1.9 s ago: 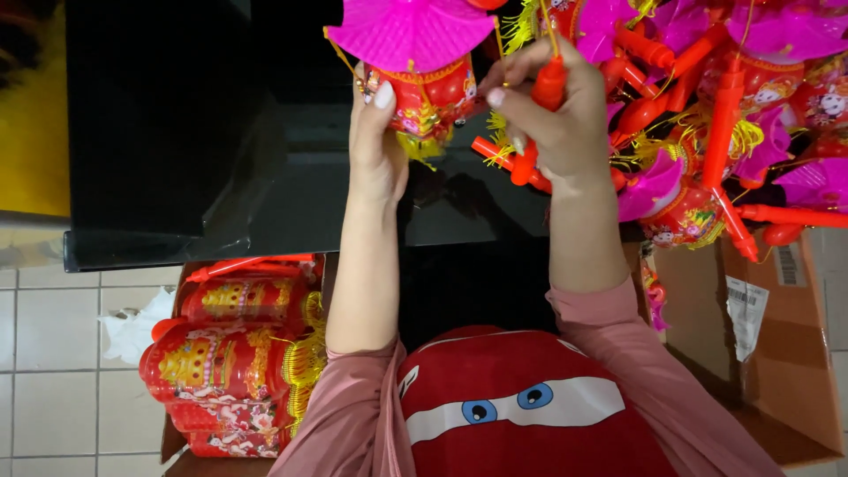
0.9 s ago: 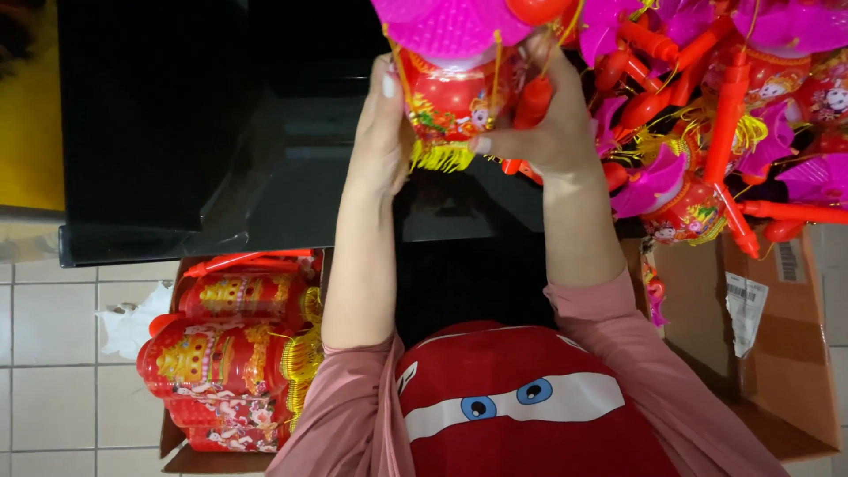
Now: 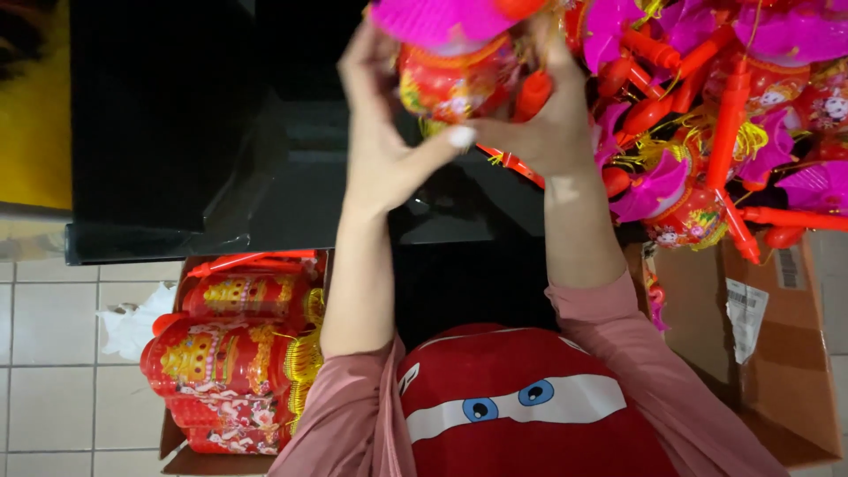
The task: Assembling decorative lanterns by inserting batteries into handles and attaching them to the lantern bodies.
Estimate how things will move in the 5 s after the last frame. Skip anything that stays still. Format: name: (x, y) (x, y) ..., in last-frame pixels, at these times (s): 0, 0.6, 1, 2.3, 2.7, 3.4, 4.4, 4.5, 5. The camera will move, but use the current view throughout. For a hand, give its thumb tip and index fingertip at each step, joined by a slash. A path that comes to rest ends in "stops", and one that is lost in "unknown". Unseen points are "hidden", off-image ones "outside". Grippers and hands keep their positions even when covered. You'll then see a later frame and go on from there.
red lantern with magenta roof: (453, 64) (416, 54) (445, 77) (396, 78) (395, 83) (394, 88) (426, 55) (435, 50) (411, 75)
red tube lantern handle: (531, 98) (542, 79) (520, 96) (554, 120) (544, 81) (480, 69) (484, 62) (491, 59) (470, 76)
left hand: (460, 123)/(382, 27) (361, 57)/(400, 24) (390, 85)/(412, 38) (443, 138)/(379, 67) (414, 148)/(396, 75) (392, 133)/(391, 97) (398, 103)/(396, 99) (408, 108)/(408, 105) (418, 124)/(393, 81)
right hand: (460, 116)/outside (532, 59)/(498, 19) (463, 128)/(481, 25) (485, 144)/(494, 100) (568, 83)/(505, 61) (479, 79)/(455, 69) (434, 100)/(461, 35) (441, 98)/(467, 36) (424, 118)/(446, 52)

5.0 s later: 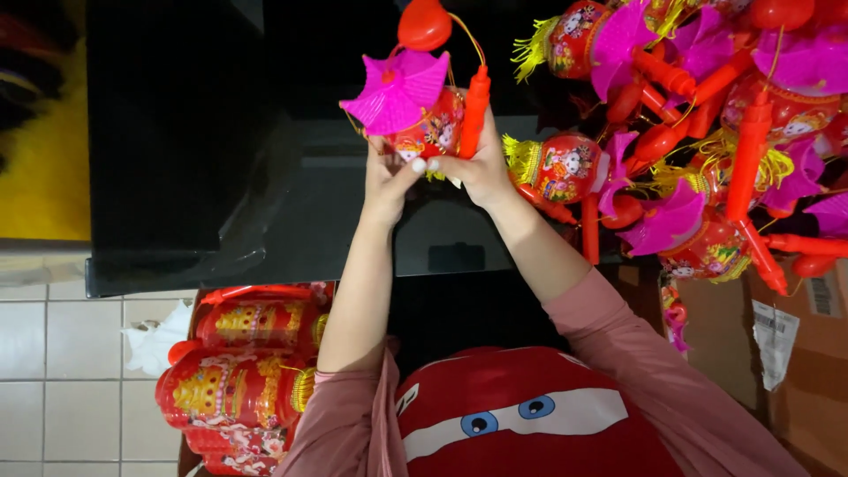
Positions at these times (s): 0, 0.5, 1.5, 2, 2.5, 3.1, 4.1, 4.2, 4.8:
red lantern with magenta roof: (413, 114) (396, 108) (378, 125) (402, 141) (397, 124) (371, 137) (434, 117) (438, 110) (468, 104)
red tube lantern handle: (473, 115) (481, 109) (473, 123) (487, 116) (483, 120) (486, 115) (492, 114) (499, 109) (528, 111)
left hand: (421, 161)/(397, 118) (410, 151)/(372, 108) (358, 159)/(375, 119) (380, 171)/(399, 134) (380, 153)/(391, 115) (341, 155)/(371, 118) (451, 184)/(442, 149) (441, 170)/(441, 162) (406, 196)/(409, 162)
right hand: (427, 158)/(449, 91) (433, 152)/(450, 125) (439, 154)/(444, 140) (459, 135)/(460, 132) (442, 153)/(456, 147) (461, 147)/(452, 114) (442, 147)/(450, 126) (452, 149)/(459, 96) (481, 139)/(485, 125)

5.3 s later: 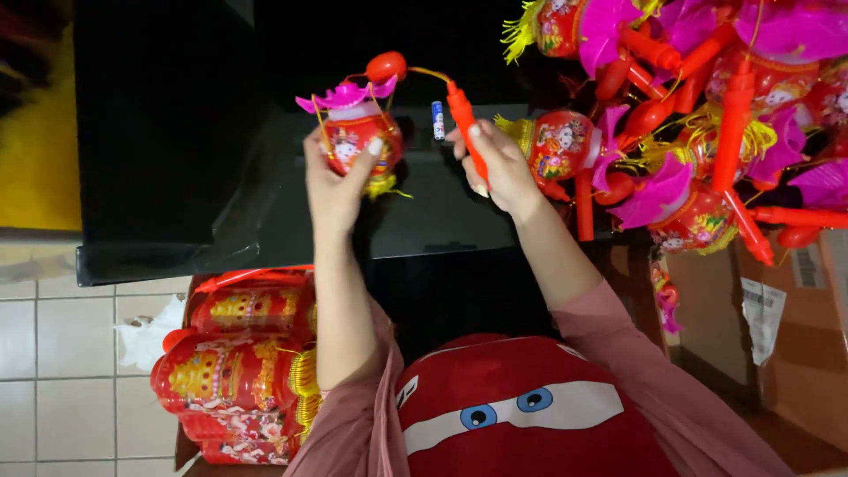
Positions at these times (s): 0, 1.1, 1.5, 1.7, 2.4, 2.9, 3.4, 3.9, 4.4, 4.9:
red lantern with magenta roof: (358, 135) (324, 114) stops
red tube lantern handle: (468, 133) (462, 128) (454, 124) (438, 118) (445, 118) (441, 119) (449, 119) (445, 121) (435, 118) (411, 118)
left hand: (382, 145)/(337, 119) (441, 95)/(456, 81) (420, 99)/(435, 83) (410, 100)/(425, 82) (407, 101)/(419, 81) (403, 100)/(415, 81) (411, 98)/(424, 80) (411, 97)/(424, 79) (395, 93)/(408, 74) (381, 89)/(402, 91)
right hand: (474, 126)/(458, 136) (486, 124)/(466, 173) (460, 149)/(467, 131) (475, 139)/(460, 166) (465, 141)/(473, 120) (464, 145)/(472, 122) (470, 149)/(483, 112) (468, 143)/(465, 121) (456, 146)/(459, 122) (423, 164)/(410, 147)

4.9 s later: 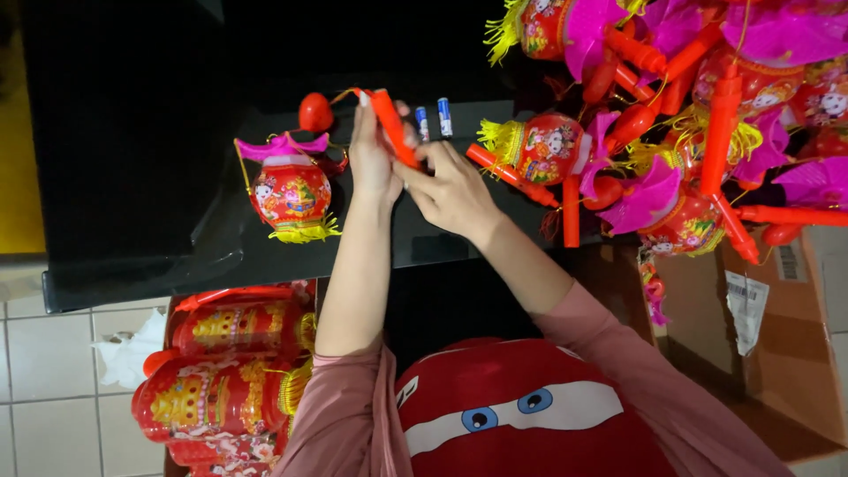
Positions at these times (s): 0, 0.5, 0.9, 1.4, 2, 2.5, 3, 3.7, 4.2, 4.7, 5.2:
red tube lantern handle: (395, 129) (387, 132) (399, 139) (398, 136) (400, 140) (394, 141) (395, 134) (418, 133) (423, 134) (422, 133) (428, 140)
blue and white battery: (423, 123) (415, 129) (414, 114) (399, 125) hidden hidden hidden hidden hidden hidden hidden
blue and white battery: (445, 117) (445, 117) (445, 117) (445, 117) (413, 93) (392, 123) (374, 103) hidden hidden hidden hidden
left hand: (363, 99)/(384, 101) (359, 100)/(370, 97) (372, 103)/(377, 95) (370, 101)/(376, 95) (373, 101)/(380, 94) (365, 100)/(376, 94) (354, 95)/(372, 80) (392, 107)/(406, 95) (393, 110)/(408, 95) (391, 108)/(410, 94) (402, 115)/(419, 96)
right hand: (409, 176)/(395, 159) (419, 141)/(419, 115) (431, 118)/(418, 102) (415, 80)/(418, 54) (419, 93)/(420, 58) (396, 165)/(403, 113) (412, 166)/(408, 126) (445, 145)/(431, 140) (429, 153)/(425, 143) (432, 152)/(425, 139) (442, 144)/(430, 150)

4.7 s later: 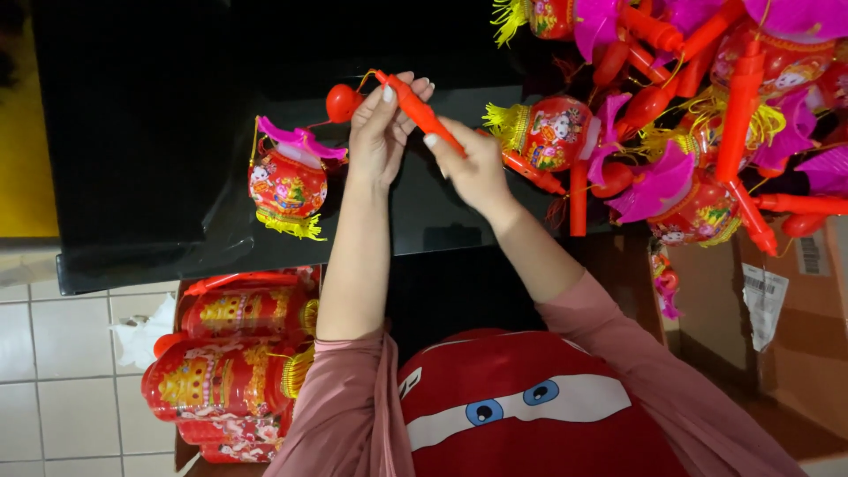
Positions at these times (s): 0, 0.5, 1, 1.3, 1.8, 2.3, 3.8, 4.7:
red tube lantern handle: (424, 117) (430, 124) (437, 137) (431, 134) (432, 127) (430, 125) (438, 141) (438, 142)
left hand: (392, 91)/(412, 77) (403, 98)/(421, 79) (406, 102)/(428, 84) (406, 105)/(424, 87) (419, 109)/(433, 94) (417, 106)/(429, 93) (428, 114)/(438, 105) (421, 108)/(434, 96)
right hand: (434, 136)/(426, 123) (444, 128)/(432, 134) (448, 121)/(434, 157) (433, 138)/(416, 133) (422, 146)/(428, 125) (426, 140)/(424, 127) (439, 128)/(428, 157) (435, 131)/(419, 140)

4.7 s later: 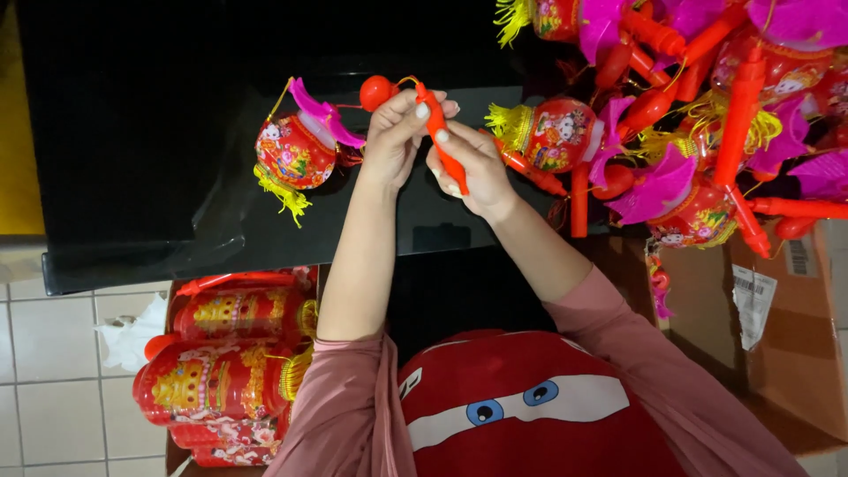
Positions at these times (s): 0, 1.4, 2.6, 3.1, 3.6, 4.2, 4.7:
red tube lantern handle: (444, 142) (424, 116) (429, 88) (432, 93) (430, 90) (433, 86) (437, 88)
left hand: (427, 107)/(440, 95) (405, 92)/(426, 73) (393, 61)/(410, 48) (392, 66)/(406, 53) (388, 66)/(404, 50) (394, 64)/(407, 45) (400, 60)/(415, 43)
right hand: (441, 130)/(425, 139) (440, 126)/(427, 136) (444, 114)/(451, 113) (446, 111)/(456, 107) (452, 110)/(454, 90) (462, 114)/(457, 100) (458, 113)/(457, 102)

